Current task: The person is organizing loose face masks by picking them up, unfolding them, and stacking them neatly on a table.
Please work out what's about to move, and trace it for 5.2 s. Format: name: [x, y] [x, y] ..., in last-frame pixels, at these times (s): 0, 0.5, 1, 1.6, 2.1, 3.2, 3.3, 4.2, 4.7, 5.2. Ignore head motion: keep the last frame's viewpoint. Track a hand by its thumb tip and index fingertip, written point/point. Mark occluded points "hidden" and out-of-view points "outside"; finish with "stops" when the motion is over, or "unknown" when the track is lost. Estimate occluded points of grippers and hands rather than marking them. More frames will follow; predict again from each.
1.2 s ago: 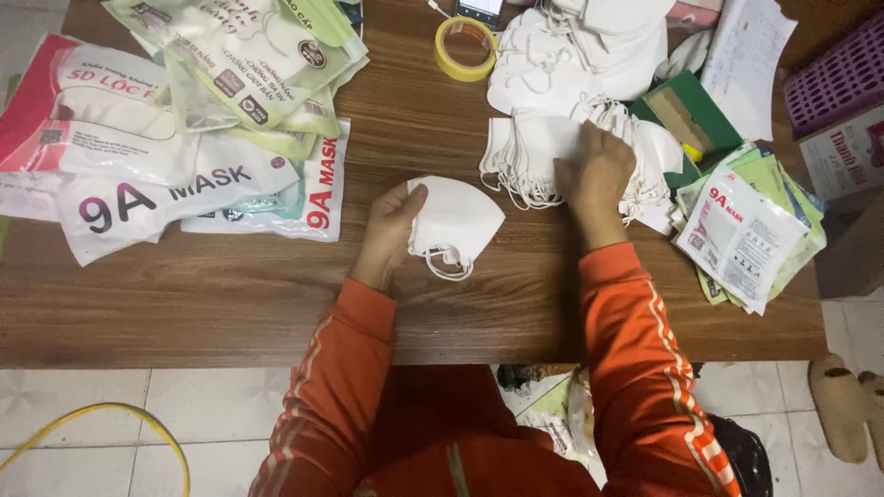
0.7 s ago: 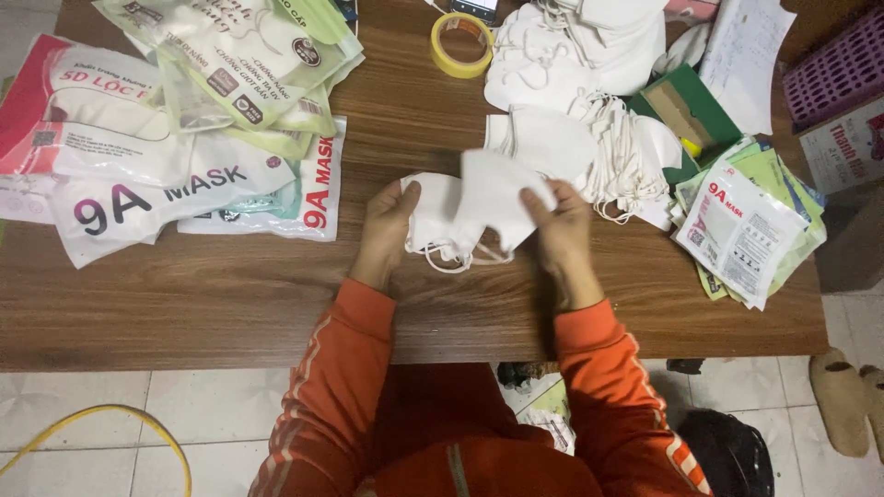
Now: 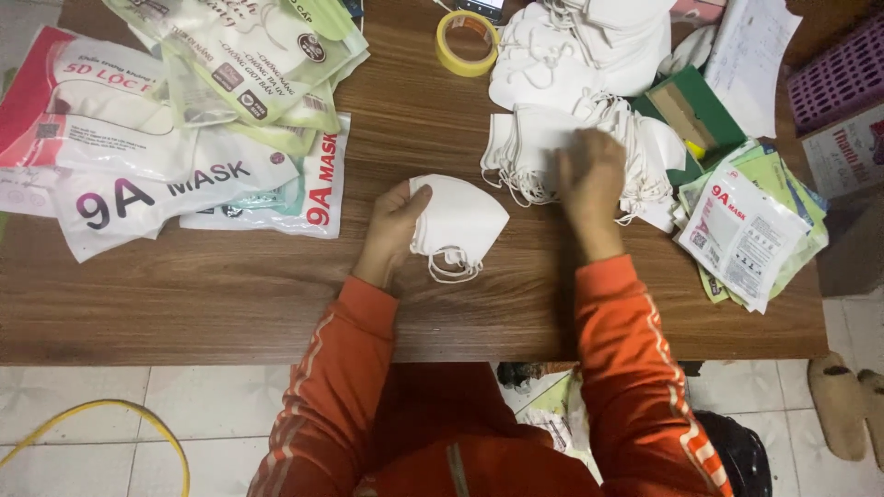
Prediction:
stack of white face masks: [456, 224] [454, 221] [434, 216] [454, 226] [457, 222] [456, 258] [472, 264] [460, 258] [450, 187] [454, 184]
white face mask: [548, 142] [545, 148] [496, 207] [464, 216] [459, 214] hidden hidden hidden hidden hidden
white face mask: hidden hidden hidden [553, 145] [553, 145] [504, 221] [482, 260] [465, 252] [454, 183] [457, 179]
left hand: [426, 187]/[431, 184] [421, 187]/[426, 182] [420, 186]/[426, 180] [426, 187]/[432, 184] [419, 180]/[429, 179] [447, 215]/[449, 213] [448, 230]/[452, 231] [428, 226]/[429, 221] [417, 158]/[419, 158] [425, 144]/[415, 142]
right hand: [560, 154]/[577, 134] [569, 154]/[577, 143] [529, 195]/[538, 183] [499, 209]/[507, 204] [495, 200]/[501, 198] [519, 235]/[538, 218] [493, 266]/[507, 248] [500, 276]/[503, 259] [520, 219]/[517, 213] [540, 124]/[541, 121]

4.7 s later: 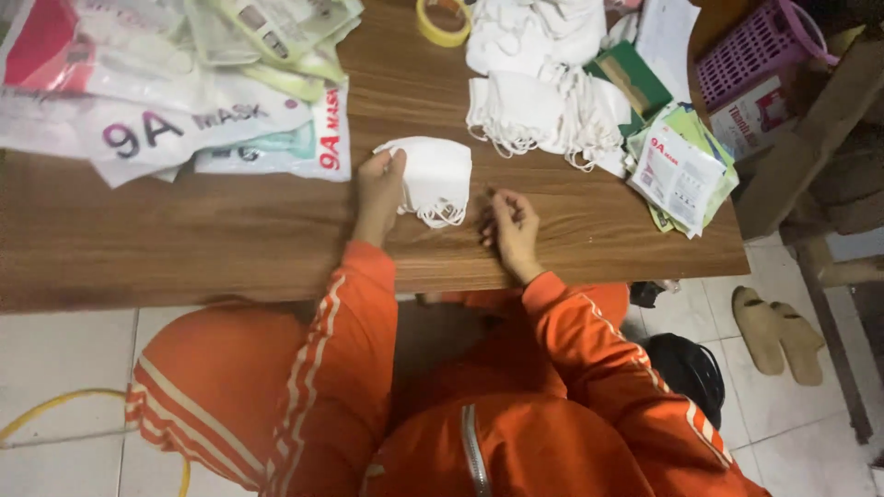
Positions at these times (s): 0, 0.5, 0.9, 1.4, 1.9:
stack of white face masks: [432, 175] [437, 175] [437, 185] [438, 178] [438, 198]
white face mask: [435, 171] [440, 170] [440, 180] [440, 174] [440, 193]
left hand: [400, 151]/[402, 153] [407, 142]/[399, 143] [408, 152]/[398, 157] [407, 151]/[411, 158] [409, 174]/[412, 178]
right hand: [499, 196]/[496, 193] [508, 114]/[508, 111] [508, 125]/[536, 79] [502, 127]/[506, 121] [507, 134]/[533, 98]

